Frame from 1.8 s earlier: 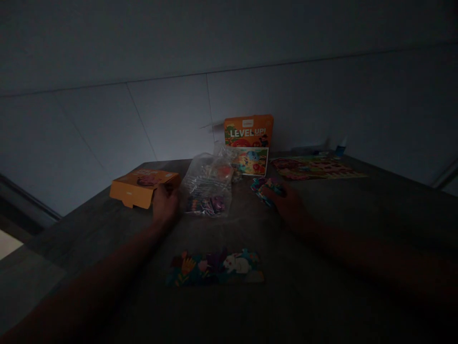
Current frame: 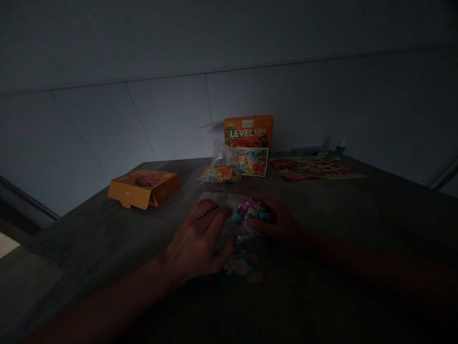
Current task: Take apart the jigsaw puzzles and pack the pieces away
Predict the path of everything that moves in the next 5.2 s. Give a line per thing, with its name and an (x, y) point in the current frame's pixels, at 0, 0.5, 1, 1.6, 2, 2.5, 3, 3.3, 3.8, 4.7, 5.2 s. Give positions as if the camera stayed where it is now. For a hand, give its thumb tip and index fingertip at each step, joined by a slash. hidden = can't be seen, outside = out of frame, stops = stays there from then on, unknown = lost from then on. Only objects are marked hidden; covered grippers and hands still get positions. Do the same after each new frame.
clear plastic bag of purple and teal puzzle pieces: (223, 216) (220, 219) (247, 225) (245, 231) (248, 238) (246, 234) (225, 209) (217, 200) (217, 195) (242, 197) (233, 196)
handful of colorful loose puzzle pieces: (252, 214) (257, 227) (256, 210) (246, 207) (235, 209) (234, 205) hidden hidden hidden hidden hidden
left hand: (232, 235)/(235, 216) (237, 260)/(258, 234) (238, 252)/(248, 221) (223, 205)/(223, 214) (240, 220)/(234, 202) (238, 217)/(232, 202) (212, 192)/(212, 192) (202, 187)/(204, 185) (204, 188)/(208, 185) (215, 210)/(211, 212) (210, 206)/(204, 217)
right hand: (250, 224)/(247, 202) (247, 235)/(241, 225) (250, 204)/(246, 195) (247, 208)/(245, 195) (244, 215)/(240, 197) (242, 225)/(237, 197) (257, 202)/(255, 192) (252, 218)/(255, 221) (245, 209)/(251, 219) (265, 197)/(260, 196) (250, 204)/(257, 218)

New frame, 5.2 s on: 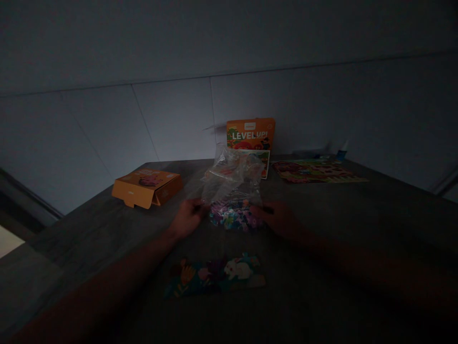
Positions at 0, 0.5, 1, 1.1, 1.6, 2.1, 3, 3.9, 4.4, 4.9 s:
clear plastic bag of purple and teal puzzle pieces: (235, 197) (233, 192) (235, 197) (235, 197) (237, 192) (237, 187) (237, 181) (235, 187) stops
teal jigsaw section pieces with white rabbit picture: (215, 274) (215, 274) (215, 274) (215, 274) (215, 274) (215, 274) (215, 274) (232, 228) (234, 227) (235, 233)
left hand: (212, 206)/(205, 217) (219, 215)/(220, 207) (216, 206)/(218, 201) (218, 207)/(218, 203) (221, 205)/(224, 205) (227, 214)/(224, 214) (207, 192)/(203, 195) (216, 220)/(216, 225) (223, 240)/(224, 225) (225, 245)/(224, 235)
right hand: (251, 205)/(258, 219) (269, 199)/(265, 207) (270, 200)/(265, 207) (270, 199)/(266, 208) (271, 185)/(269, 193) (281, 176)/(275, 182) (267, 189)/(266, 192) (252, 240)/(243, 228) (254, 234)/(242, 223) (252, 245)/(245, 232)

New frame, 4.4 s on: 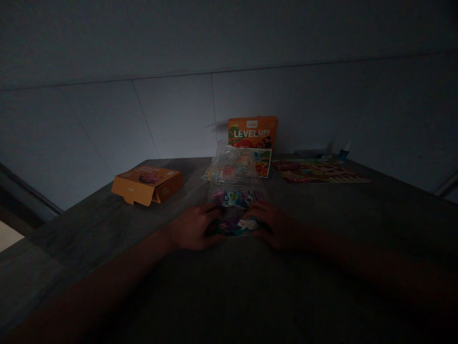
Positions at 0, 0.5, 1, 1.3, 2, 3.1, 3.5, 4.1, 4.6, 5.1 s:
teal jigsaw section pieces with white rabbit picture: (235, 226) (236, 232) (237, 233) (237, 233) (240, 235) (241, 239) (245, 239) (241, 232) stops
left hand: (224, 239)/(225, 223) (226, 244)/(224, 233) (226, 244)/(237, 237) (226, 245)/(235, 238) (227, 246)/(239, 238) (226, 254)/(242, 249) (234, 254)/(245, 249) (229, 246)/(238, 238) (228, 244)/(234, 234) (235, 245)/(240, 227)
right hand: (255, 233)/(243, 222) (252, 244)/(245, 231) (252, 245)/(244, 228) (252, 245)/(243, 228) (252, 247)/(243, 232) (251, 232)/(244, 230) (251, 227)/(250, 228) (252, 242)/(242, 226) (250, 241)/(240, 222) (249, 246)/(237, 222)

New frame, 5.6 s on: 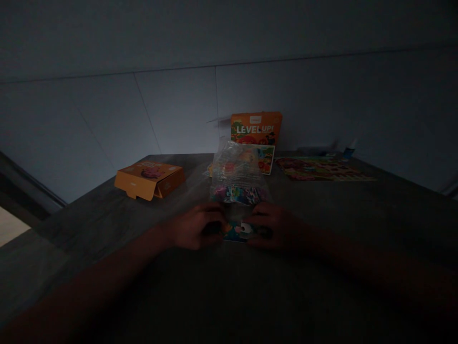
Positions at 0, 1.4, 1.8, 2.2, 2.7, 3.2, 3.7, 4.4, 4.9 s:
left hand: (220, 239)/(227, 231) (240, 245)/(245, 221) (239, 249)/(242, 224) (237, 245)/(240, 226) (238, 240)/(240, 224) (233, 227)/(236, 223) (233, 227)/(235, 224) (233, 226)/(234, 224) (232, 221)/(241, 217)
right hand: (250, 243)/(244, 225) (250, 243)/(242, 222) (250, 245)/(239, 228) (251, 243)/(239, 223) (250, 243)/(239, 220) (255, 228)/(247, 221) (258, 231)/(245, 222) (252, 229)/(246, 222) (252, 223)/(250, 226)

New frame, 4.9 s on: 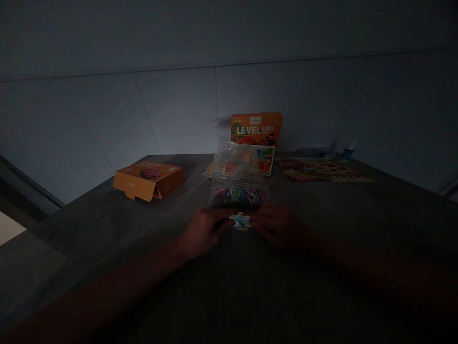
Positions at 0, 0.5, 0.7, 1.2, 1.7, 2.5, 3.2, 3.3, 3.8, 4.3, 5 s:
left hand: (233, 223)/(241, 219) (233, 220)/(240, 215) (235, 220)/(238, 217) (236, 222)/(236, 218) (237, 223)/(236, 218) (235, 221)/(236, 220) (236, 220)/(244, 218) (235, 221)/(244, 218) (235, 221)/(243, 218) (234, 220)/(242, 213) (239, 231)/(246, 220)

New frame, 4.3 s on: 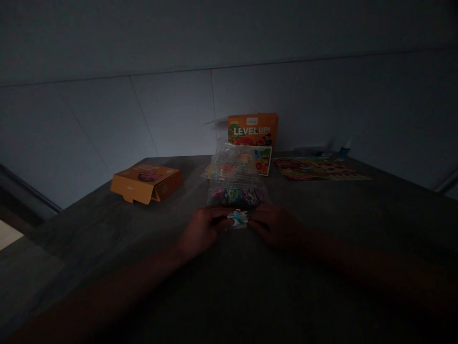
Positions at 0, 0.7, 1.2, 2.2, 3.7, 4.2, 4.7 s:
clear plastic bag of purple and teal puzzle pieces: (235, 183) (235, 183) (235, 183) (236, 184) (239, 210) (246, 221) (246, 218)
teal jigsaw section pieces with white rabbit picture: (238, 219) (243, 225) (244, 229) (252, 211) (254, 210) (244, 215) hidden
left hand: (232, 221)/(240, 214) (237, 232)/(243, 220) (241, 238)/(241, 227) (218, 207)/(226, 197) (213, 199)/(214, 189) (223, 214)/(232, 200) (235, 242)/(244, 220)
right hand: (250, 223)/(250, 226) (251, 226)/(255, 232) (252, 230)/(260, 237) (253, 212)/(259, 217) (259, 210)/(254, 207) (254, 212)/(249, 212) unknown

